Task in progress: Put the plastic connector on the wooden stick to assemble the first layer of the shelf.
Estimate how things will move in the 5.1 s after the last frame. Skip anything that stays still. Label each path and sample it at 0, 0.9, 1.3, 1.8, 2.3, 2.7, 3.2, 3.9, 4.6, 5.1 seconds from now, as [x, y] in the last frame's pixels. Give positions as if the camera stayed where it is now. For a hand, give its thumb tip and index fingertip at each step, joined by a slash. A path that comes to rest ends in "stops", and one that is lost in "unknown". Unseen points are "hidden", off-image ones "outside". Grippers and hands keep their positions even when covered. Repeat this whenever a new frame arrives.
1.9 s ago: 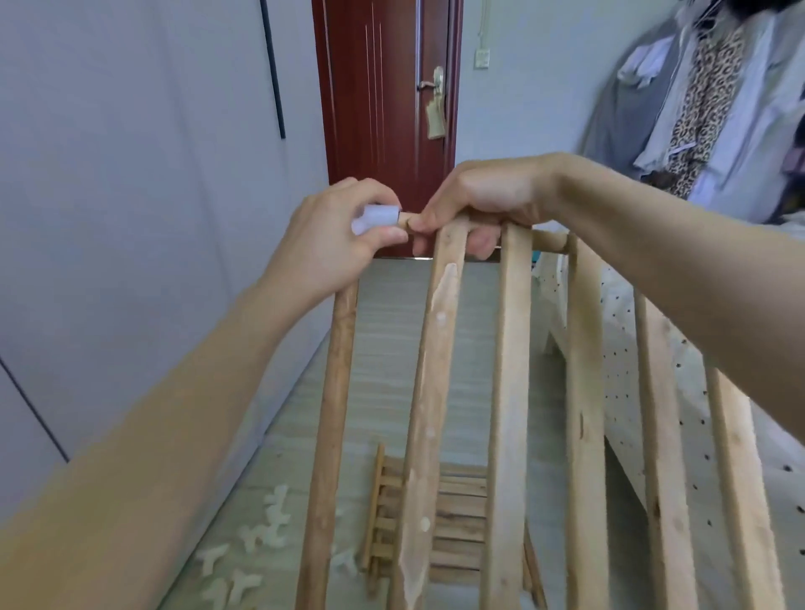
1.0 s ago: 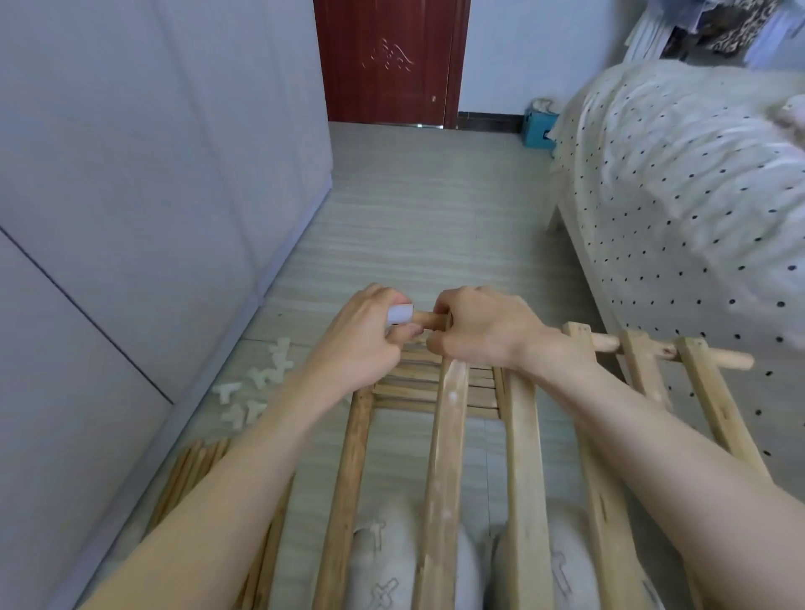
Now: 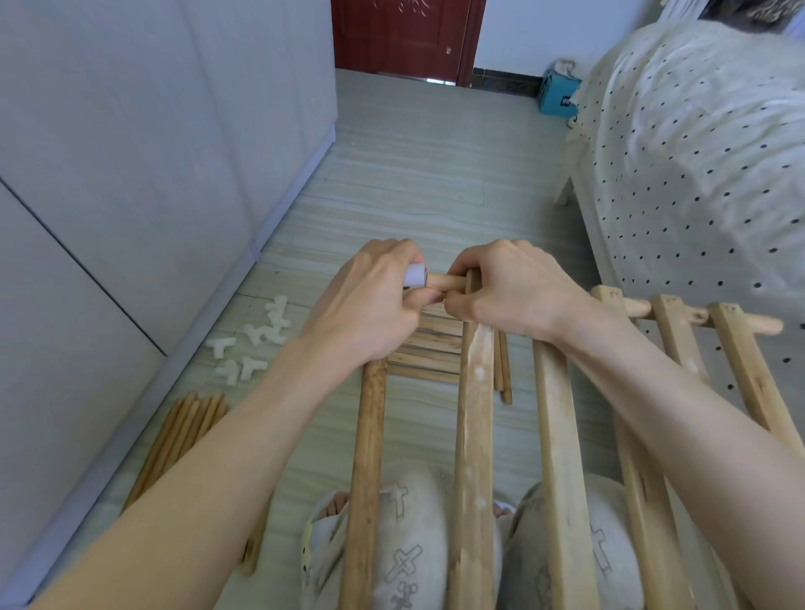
slatted wooden shelf panel: [597, 503] [595, 503] [595, 490] [589, 487] [588, 491] [594, 489] [588, 490] [573, 418] [549, 192] [498, 379]
white plastic three-way connector: [413, 275] [395, 268] [388, 267] [396, 271] [393, 276] [396, 277] [377, 277] [412, 156] outside [390, 299]
round wooden stick: [366, 484] [354, 491] [356, 490] [350, 491] [348, 497] [352, 498] [352, 471] [359, 389] [387, 140] [383, 357]
white plastic three-way connector: hidden hidden hidden hidden hidden hidden hidden hidden [376, 237] [390, 385]
left hand: [435, 285]/[422, 271] [420, 270]/[399, 261] [422, 277]/[399, 261] [423, 268]/[394, 262] [431, 278]/[392, 260] [429, 276]/[398, 271] [358, 209]/[383, 215] [427, 146]/[424, 170] outside [392, 282]/[398, 300]
right hand: [439, 299]/[442, 286] [468, 297]/[459, 274] [473, 273]/[479, 277] [470, 275]/[471, 273] [464, 276]/[463, 274] [468, 276]/[467, 278] [467, 275]/[464, 274] [465, 182]/[465, 184] [524, 15]/[545, 18] [454, 334]/[451, 328]

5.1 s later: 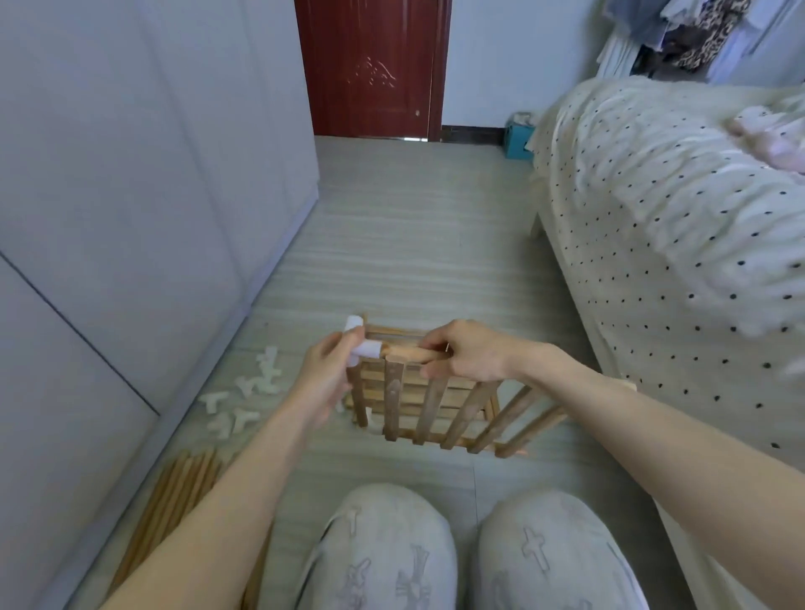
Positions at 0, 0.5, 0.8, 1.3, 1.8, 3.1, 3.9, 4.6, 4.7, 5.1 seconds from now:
slatted wooden shelf panel: [468, 409] [447, 419] [449, 432] [453, 437] stops
white plastic three-way connector: [360, 343] [349, 410] [367, 471] [387, 509] [381, 507] stops
round wooden stick: [357, 396] [365, 401] [374, 416] [382, 426] [382, 429] stops
white plastic three-way connector: [370, 424] [378, 396] [385, 374] stops
round wooden stick: [287, 497] [287, 497] [287, 497] [287, 497] [287, 497] [279, 501] [340, 426] [364, 471] [355, 476] [365, 469]
left hand: [362, 328]/[368, 344] [362, 404]/[366, 405] [375, 479]/[375, 475] [391, 509]/[389, 503] [381, 505]/[374, 472] [281, 497]/[264, 487] [329, 416]/[321, 410] [369, 476]/[366, 471] [358, 481]/[354, 475] [368, 472]/[367, 466]
right hand: [418, 369]/[417, 364] [398, 446]/[397, 433] [415, 501]/[409, 485] [431, 504]/[423, 509] [424, 516]/[420, 486] [401, 485]/[398, 443] [403, 496]/[400, 475] [418, 534]/[413, 508] [418, 536]/[412, 508] [426, 531]/[421, 504]

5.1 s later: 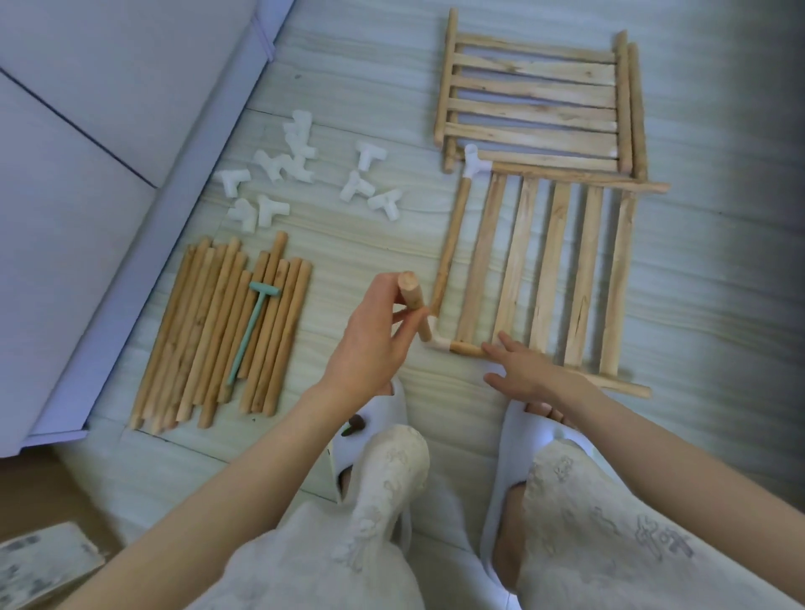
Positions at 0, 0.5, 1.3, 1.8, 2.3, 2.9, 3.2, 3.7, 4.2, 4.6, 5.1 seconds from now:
slatted wooden shelf panel: [548, 267] [548, 267] [548, 267] [548, 267] [548, 267] [516, 288] [521, 291] [508, 296] [497, 295] stops
white plastic three-way connector: [434, 338] [434, 338] [434, 338] [434, 338] [434, 338] [397, 312] hidden hidden hidden hidden [423, 328]
round wooden stick: [449, 247] [449, 247] [449, 247] [449, 247] [449, 247] [434, 240] [451, 225] [462, 207] [455, 209] [459, 207] [460, 202]
white plastic three-way connector: [474, 162] [474, 162] [474, 162] [474, 162] [474, 162] [483, 161] [495, 160] [489, 160] [469, 161] [461, 158] [448, 156]
round wooden stick: [416, 306] [426, 313] [426, 313] [426, 313] [426, 313] [336, 297] hidden hidden hidden hidden hidden
white plastic three-way connector: [386, 203] [386, 203] [387, 228] [546, 238] [665, 328] [616, 309] [662, 269] [660, 254] [643, 241] [639, 230] [634, 223]
left hand: [420, 307]/[420, 300] [301, 344]/[303, 323] [357, 303]/[359, 265] [375, 330]/[384, 316] [487, 360]/[503, 334] [450, 343]/[450, 319] [530, 281]/[558, 254] [587, 224]/[606, 204] [588, 208]/[591, 204] [591, 201]/[599, 202] [583, 195]/[596, 195]
right hand: [484, 372]/[481, 339] [447, 333]/[436, 335] [391, 229]/[393, 216] [531, 235]/[522, 230] [676, 314]/[661, 327] [624, 295]/[611, 301] [662, 268]/[675, 265] [660, 245]/[665, 238] [655, 235]/[653, 228] [649, 223]/[644, 225] [646, 216]/[643, 211]

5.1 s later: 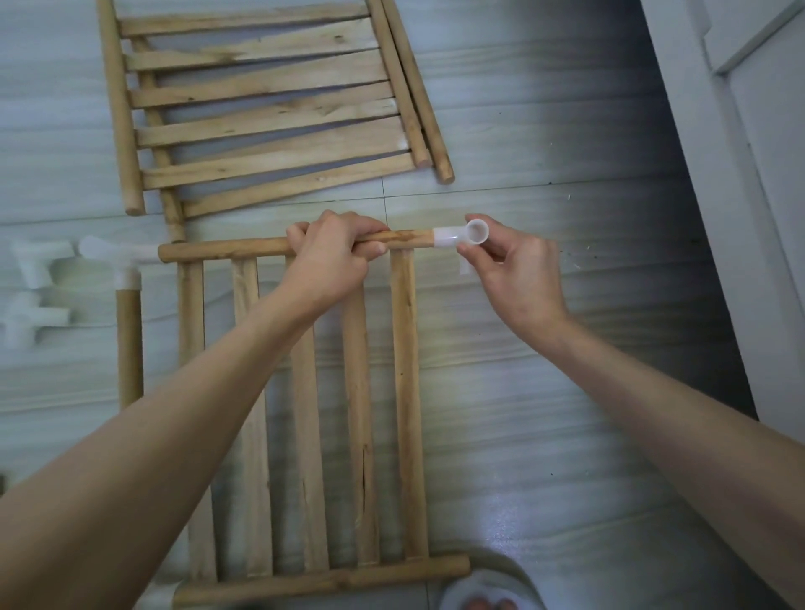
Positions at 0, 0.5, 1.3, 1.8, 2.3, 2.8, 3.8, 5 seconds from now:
slatted wooden shelf panel: [307, 409] [306, 405] [284, 418] [302, 421] [306, 430] [293, 427] stops
white plastic three-way connector: [153, 597] [145, 603] outside outside outside outside outside outside
round wooden stick: [131, 358] [107, 372] [57, 392] [126, 381] outside outside outside [128, 365]
white plastic three-way connector: [122, 257] [94, 256] [39, 277] [131, 282] [97, 287] outside outside [131, 286]
white plastic three-way connector: [464, 238] [478, 240] [464, 235] [440, 244] [435, 269] [396, 282] [396, 282] [425, 250]
round wooden stick: hidden hidden hidden hidden hidden hidden outside [470, 240]
left hand: [377, 234]/[396, 226] [409, 220]/[398, 227] [378, 216]/[370, 226] [361, 262]/[367, 230] [202, 302]/[229, 288] outside outside [360, 275]/[369, 234]
right hand: [464, 242]/[461, 234] [477, 181]/[432, 224] [433, 214]/[444, 223] [429, 250]/[415, 256] [316, 330]/[321, 332] [47, 512]/[69, 452] outside/[33, 459] [432, 263]/[418, 246]

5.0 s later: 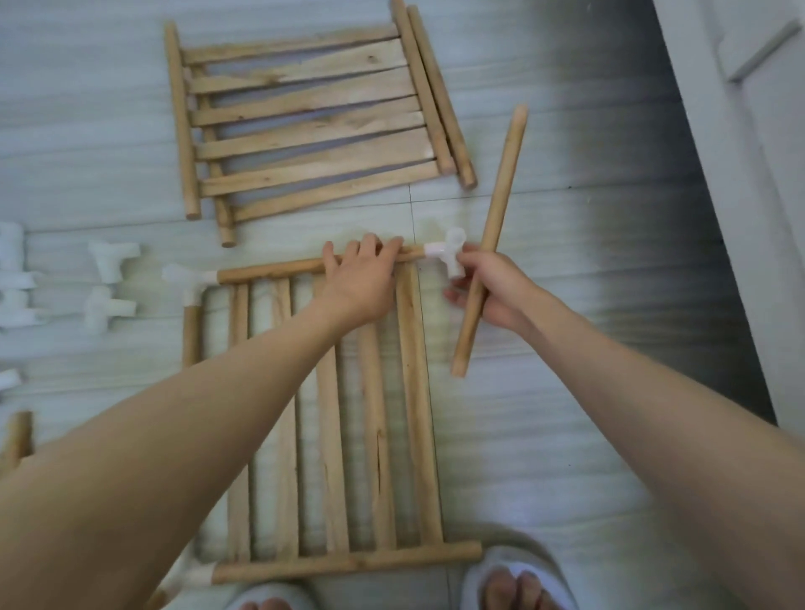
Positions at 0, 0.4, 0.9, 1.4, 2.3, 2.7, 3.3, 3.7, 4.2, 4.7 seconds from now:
slatted wooden shelf panel: [330, 409] [324, 412] [326, 407] [333, 392] [327, 396] [334, 386] [347, 392] [330, 399] stops
white plastic three-way connector: [189, 571] [185, 570] [182, 570] [206, 571] [217, 576] [233, 571] [234, 571] [218, 579] stops
round wooden stick: [191, 346] [190, 343] [185, 366] [176, 352] [177, 348] [173, 345] [219, 451] [227, 438] stops
white plastic three-way connector: [190, 280] [187, 285] [190, 277] [168, 288] [170, 297] [161, 293] [184, 296] [163, 300] stops
round wooden stick: [156, 600] [150, 600] [162, 603] [174, 605] [198, 597] [216, 593] outside outside stops
white plastic three-way connector: [449, 250] [441, 243] [449, 260] [416, 226] [415, 221] [421, 197] [425, 224] [405, 221] stops
round wooden stick: [491, 239] [504, 226] [503, 309] [489, 354] [476, 355] [478, 344] [477, 353] [464, 355] stops
white plastic three-way connector: [107, 308] [107, 308] [107, 308] [107, 308] [107, 308] [107, 308] [107, 308] [111, 292] [146, 301] [442, 325]
left hand: [389, 273]/[397, 236] [390, 246]/[398, 233] [376, 300]/[396, 253] [345, 276]/[364, 225] [352, 250]/[364, 224] [372, 223]/[384, 195] [340, 272]/[361, 235] [125, 322]/[131, 286] [132, 311]/[131, 286] [427, 341]/[417, 349]
right hand: [455, 261]/[442, 247] [453, 247]/[447, 242] [479, 307]/[477, 319] [475, 338]/[482, 368] [454, 333]/[463, 350] [457, 314]/[449, 332] [454, 314]/[467, 313] [308, 351]/[293, 302] [316, 345]/[319, 329] [430, 381]/[420, 338]

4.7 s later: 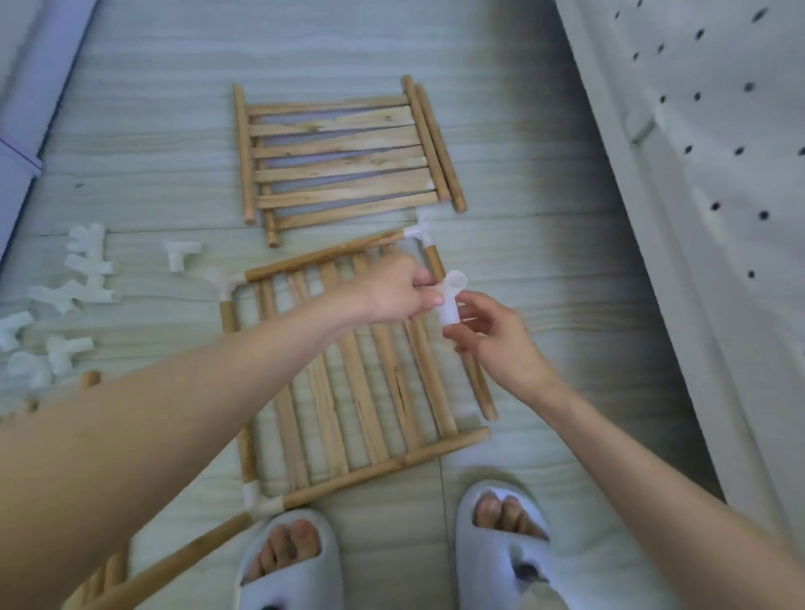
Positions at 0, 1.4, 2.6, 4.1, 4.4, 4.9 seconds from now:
slatted wooden shelf panel: [356, 365] [358, 353] [366, 346] [369, 337] [368, 338] [353, 347]
white plastic three-way connector: [259, 504] [264, 505] [290, 484] [289, 490] [291, 492] [263, 498]
round wooden stick: [244, 434] [222, 380] [239, 377] [236, 372] [237, 375] [220, 375]
round wooden stick: [170, 566] [172, 550] [183, 556] [204, 534] [203, 540] [185, 536]
white plastic three-way connector: [420, 230] [425, 231] [423, 205] [421, 208] [419, 205] [417, 222]
round wooden stick: [462, 337] [461, 329] [469, 300] [469, 290] [469, 290] [455, 311]
white plastic three-way connector: [450, 296] [523, 439] [534, 422] [530, 395] [530, 399] [501, 420]
left hand: [443, 297]/[435, 304] [478, 415]/[474, 410] [511, 361]/[505, 373] [507, 416]/[488, 422] [507, 413]/[496, 423] [488, 426]/[476, 395]
right hand: [444, 327]/[438, 294] [510, 453]/[515, 445] [518, 424]/[520, 413] [518, 394]/[513, 392] [516, 399]/[511, 398] [489, 409]/[483, 417]

